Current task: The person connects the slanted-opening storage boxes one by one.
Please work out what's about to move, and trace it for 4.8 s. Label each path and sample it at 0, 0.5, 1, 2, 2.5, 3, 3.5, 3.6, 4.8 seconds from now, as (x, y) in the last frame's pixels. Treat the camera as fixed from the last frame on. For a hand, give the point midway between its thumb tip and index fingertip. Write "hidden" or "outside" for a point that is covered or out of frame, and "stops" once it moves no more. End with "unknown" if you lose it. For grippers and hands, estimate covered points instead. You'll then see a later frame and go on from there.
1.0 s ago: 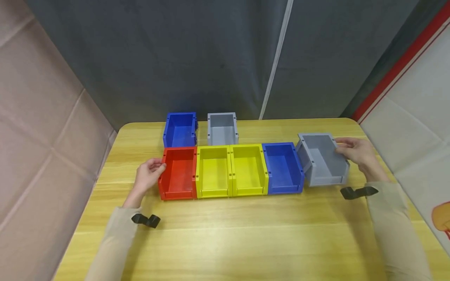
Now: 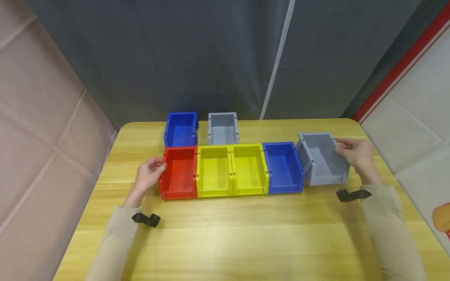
gray storage bin: (323, 159) (322, 160) (322, 159) (321, 160) (320, 161) (320, 162) hidden hidden (314, 166)
right hand: (338, 145) (324, 139) (307, 148) unknown

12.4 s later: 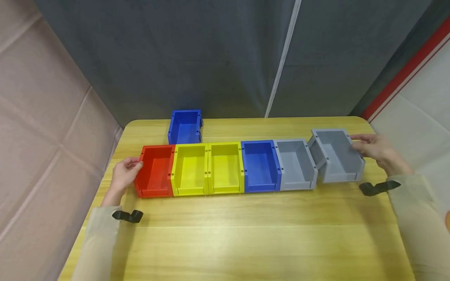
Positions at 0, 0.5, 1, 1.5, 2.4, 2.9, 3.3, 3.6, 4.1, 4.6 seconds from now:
gray storage bin: (336, 156) (336, 156) (336, 156) (333, 159) (328, 163) stops

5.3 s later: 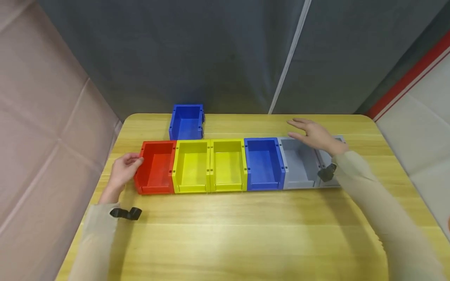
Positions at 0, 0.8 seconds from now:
right hand: (290, 128) (234, 118)

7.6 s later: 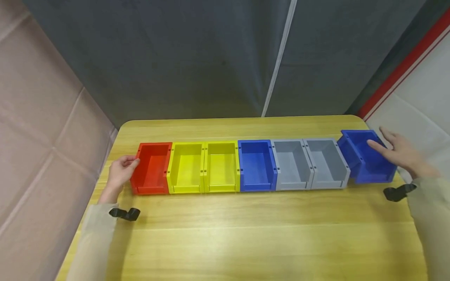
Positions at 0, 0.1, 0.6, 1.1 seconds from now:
right hand: (377, 135) (370, 134) (354, 138) unknown

